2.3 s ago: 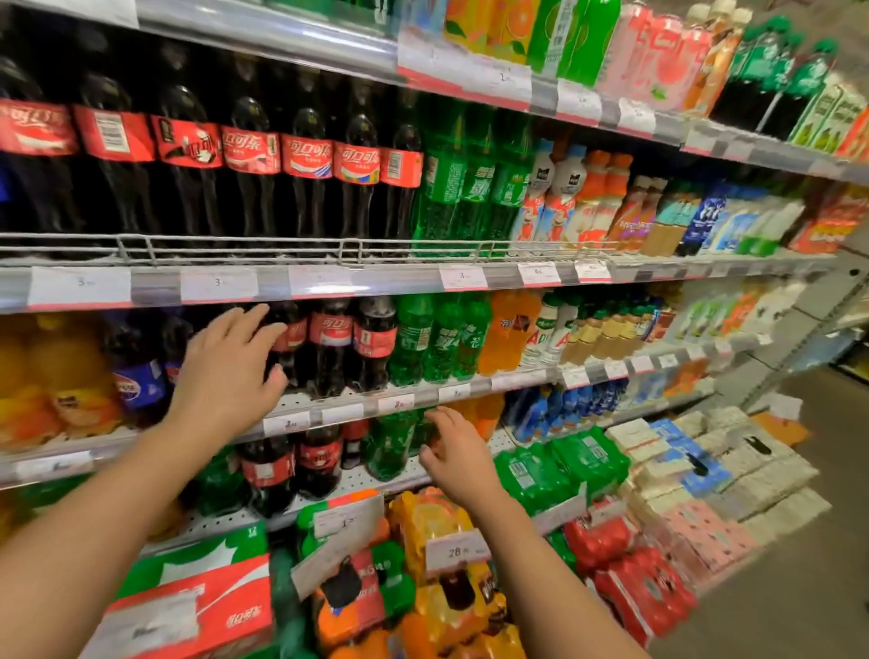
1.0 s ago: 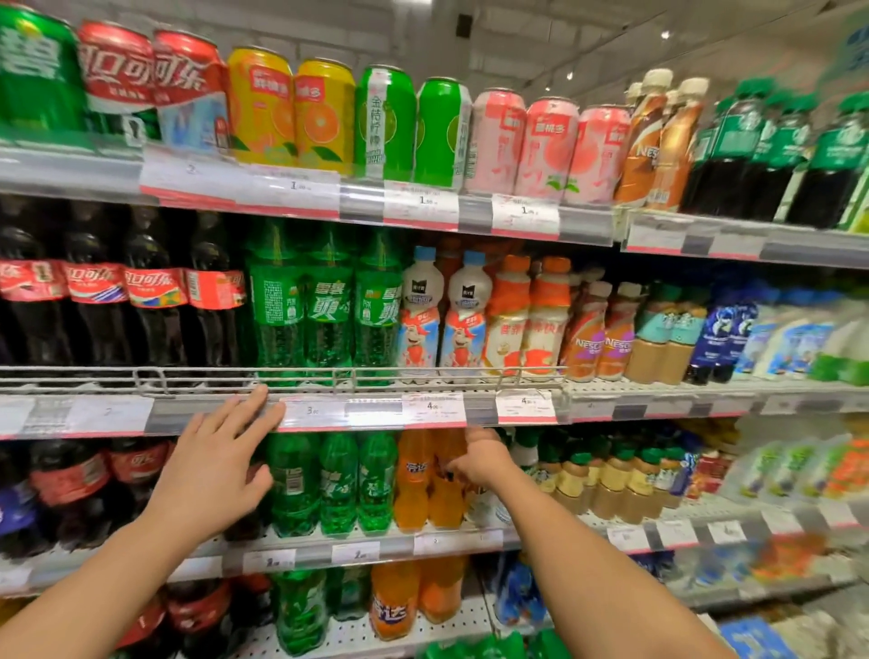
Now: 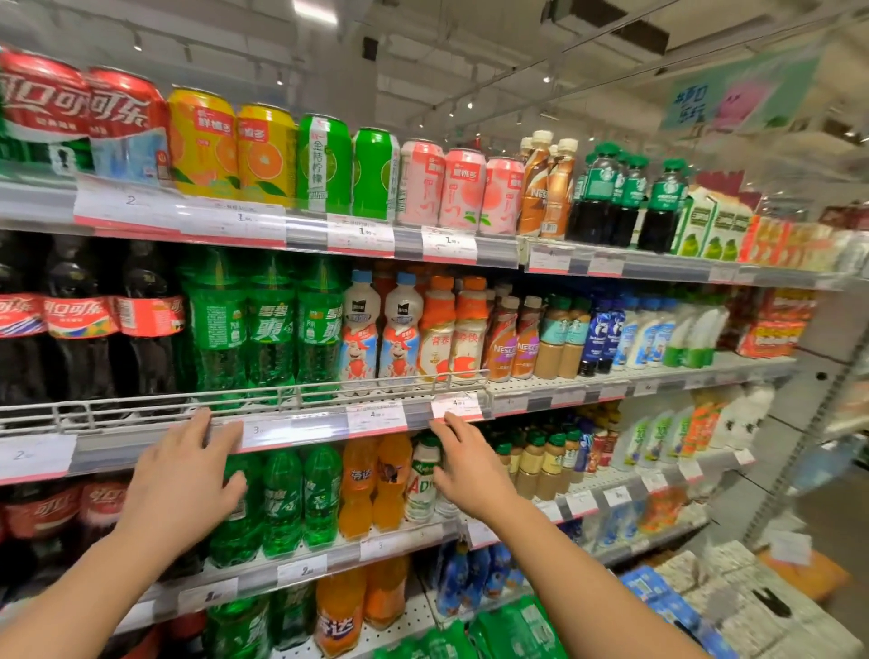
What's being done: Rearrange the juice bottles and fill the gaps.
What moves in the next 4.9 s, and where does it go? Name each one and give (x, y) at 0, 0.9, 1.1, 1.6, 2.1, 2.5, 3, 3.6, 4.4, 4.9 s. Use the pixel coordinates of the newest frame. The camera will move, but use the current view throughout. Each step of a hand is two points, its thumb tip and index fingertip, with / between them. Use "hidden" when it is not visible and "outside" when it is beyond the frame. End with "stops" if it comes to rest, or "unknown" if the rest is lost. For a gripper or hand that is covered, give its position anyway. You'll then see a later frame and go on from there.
Starbucks Americano bottle with green cap: (663, 207) (663, 207) (658, 208) (638, 208) stops
left hand: (234, 492)/(229, 441) (578, 297)/(572, 253) (572, 316)/(558, 275) (564, 317)/(555, 271) (566, 314)/(551, 272) (620, 278)/(599, 251) (640, 268)/(611, 228) (643, 259)/(609, 226) (625, 254)/(585, 219) (598, 249)/(554, 215)
right hand: (435, 466)/(435, 419) (639, 258)/(636, 234) (695, 183)/(701, 179) (647, 228)/(667, 245) (648, 227)/(666, 237) (683, 241)/(696, 251) (674, 238)/(683, 250) (667, 236)/(677, 254) (653, 236)/(659, 255) (653, 237)/(661, 253)

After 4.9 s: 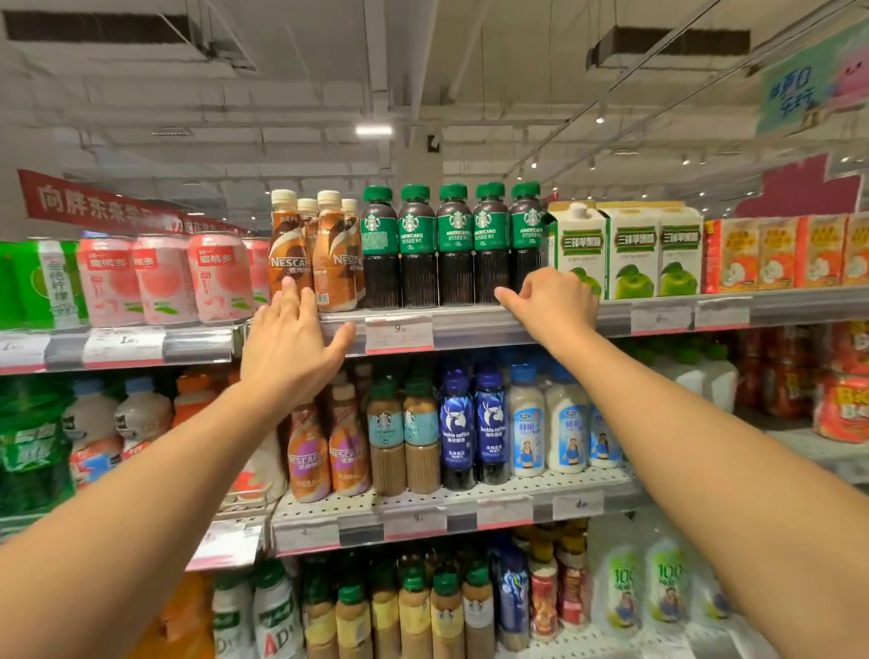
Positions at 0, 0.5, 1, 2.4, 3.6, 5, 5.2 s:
left hand: (350, 320)/(303, 285) (354, 332)/(306, 292) (374, 593)/(378, 581) outside outside outside outside
right hand: (494, 285)/(526, 305) (500, 288)/(526, 303) (480, 633)/(485, 652) outside/(428, 657) (378, 608)/(383, 569) (302, 615)/(307, 574) (354, 592)/(362, 570)

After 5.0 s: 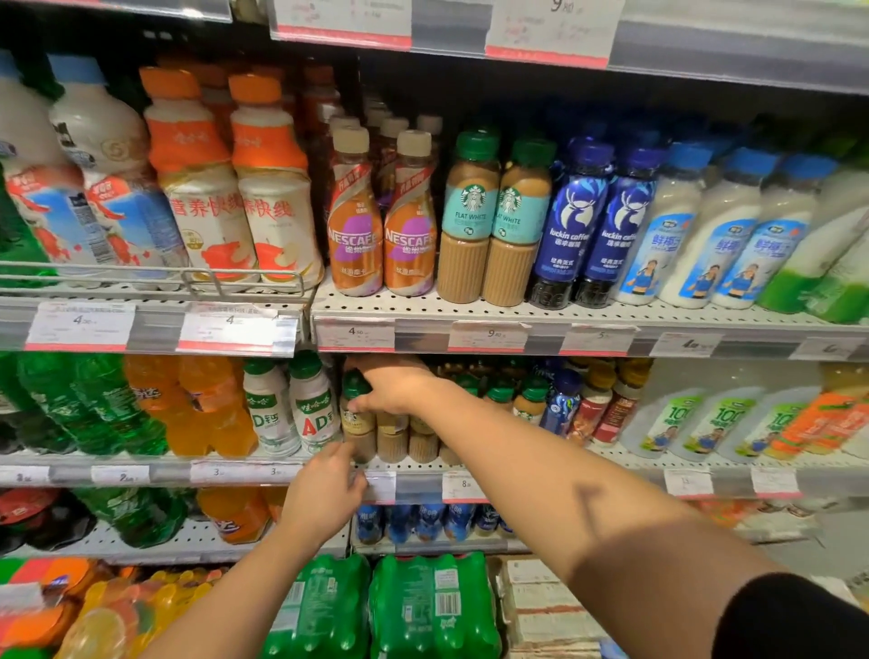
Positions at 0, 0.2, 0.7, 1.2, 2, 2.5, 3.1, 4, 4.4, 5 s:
Starbucks coffee bottle with white label: (528, 405) (528, 405) (533, 423) (542, 426) hidden hidden hidden hidden hidden (530, 423)
left hand: (362, 471)/(365, 455) (369, 468)/(373, 451) (450, 453)/(446, 434) (485, 473)/(476, 444) (638, 416)/(627, 351) (650, 416)/(635, 360) (704, 409)/(683, 359) outside outside outside
right hand: (348, 406)/(350, 368) (404, 393)/(411, 372) (527, 410)/(522, 393) (543, 429)/(533, 387) (761, 394)/(776, 333) (752, 405)/(777, 333) (827, 438)/(824, 374) outside outside outside

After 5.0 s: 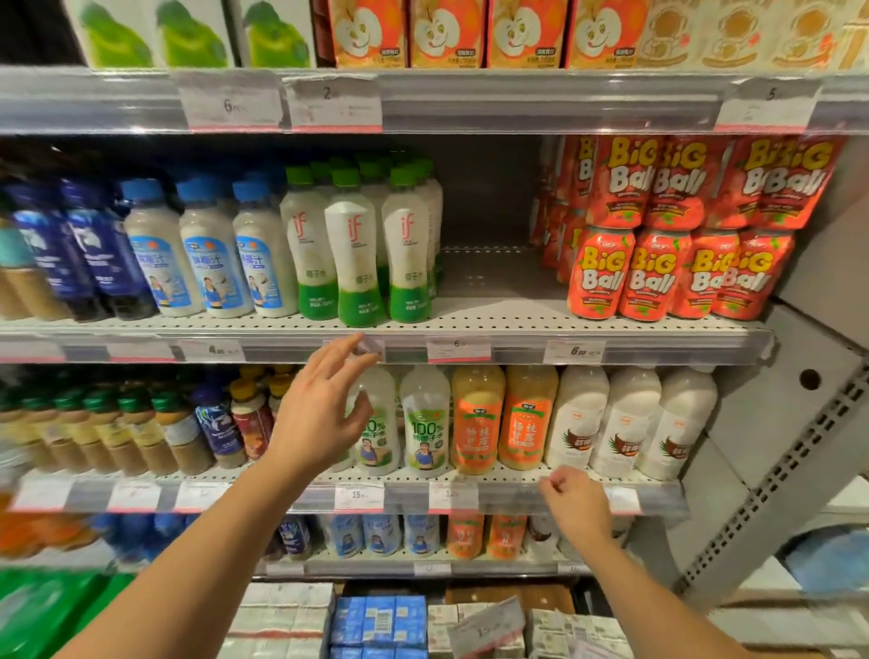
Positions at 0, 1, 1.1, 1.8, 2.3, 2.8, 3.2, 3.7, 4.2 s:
left hand: (366, 400)/(374, 359) (313, 450)/(305, 450) (314, 441)/(297, 442) (330, 415)/(299, 426) (307, 399)/(296, 404) (321, 391)/(316, 338) (318, 402)/(318, 347) (318, 384)/(317, 332) (311, 382)/(311, 326)
right hand: (545, 482)/(548, 495) (390, 455)/(409, 477) (371, 453)/(393, 478) (361, 436)/(382, 453) (350, 312)/(365, 322) (349, 296)/(381, 306) (358, 292)/(383, 309) (384, 297)/(421, 301) (375, 363)/(393, 338)

